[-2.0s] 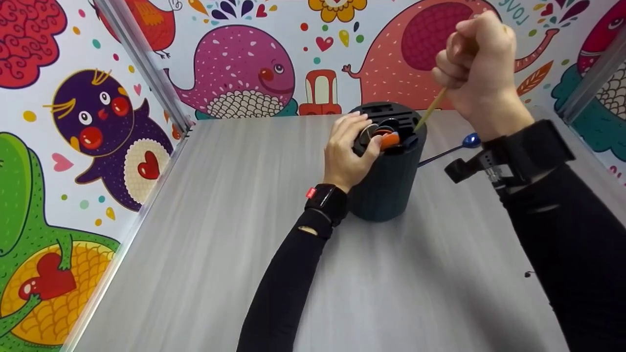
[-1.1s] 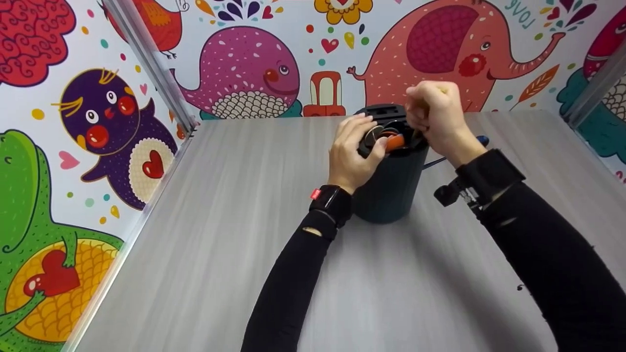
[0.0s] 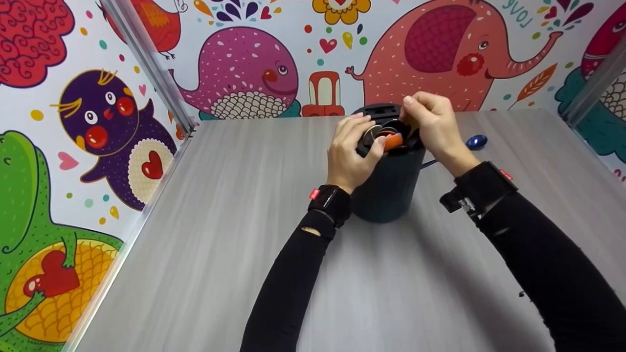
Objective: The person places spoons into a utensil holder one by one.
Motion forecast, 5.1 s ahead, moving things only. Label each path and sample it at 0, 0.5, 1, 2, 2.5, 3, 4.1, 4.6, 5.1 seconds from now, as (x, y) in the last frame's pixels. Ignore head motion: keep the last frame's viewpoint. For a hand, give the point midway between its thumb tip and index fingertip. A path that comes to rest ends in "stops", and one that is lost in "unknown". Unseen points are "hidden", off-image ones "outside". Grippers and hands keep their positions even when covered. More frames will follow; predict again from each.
blue spoon: (467, 148) (467, 148) (467, 148) (467, 148) (444, 151) (438, 160) (443, 189) stops
right hand: (404, 112) (405, 111) (416, 103) (435, 151) (427, 168) (424, 184) (441, 213) (455, 150) (436, 161)

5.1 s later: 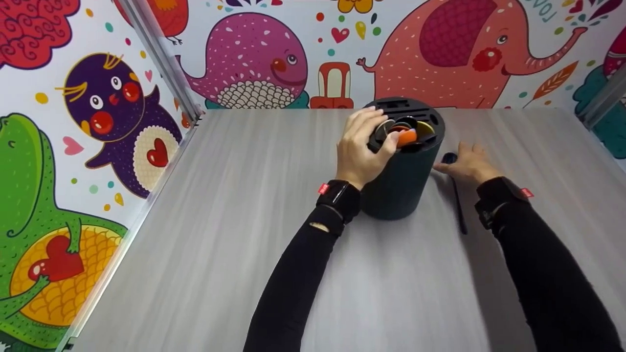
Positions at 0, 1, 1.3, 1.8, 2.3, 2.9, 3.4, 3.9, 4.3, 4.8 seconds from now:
blue spoon: (456, 190) (444, 158) (449, 154) (473, 184) (478, 154) (501, 96) (490, 70) (460, 94) (451, 93) (438, 105)
right hand: (447, 159) (435, 168) (433, 166) (444, 152) (474, 110) (520, 34) (520, 3) (473, 54) (442, 80) (424, 95)

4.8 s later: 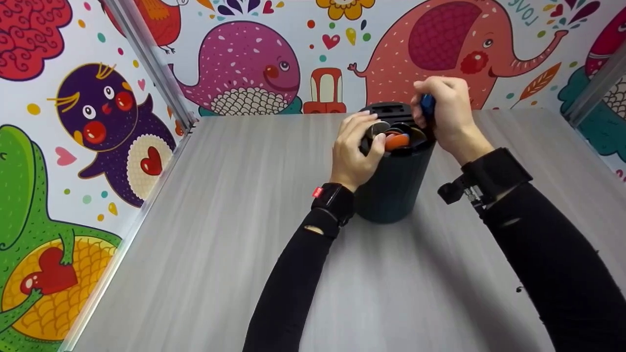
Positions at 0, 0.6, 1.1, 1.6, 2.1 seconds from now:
right hand: (414, 97) (413, 110) (415, 110) (419, 109) (421, 106)

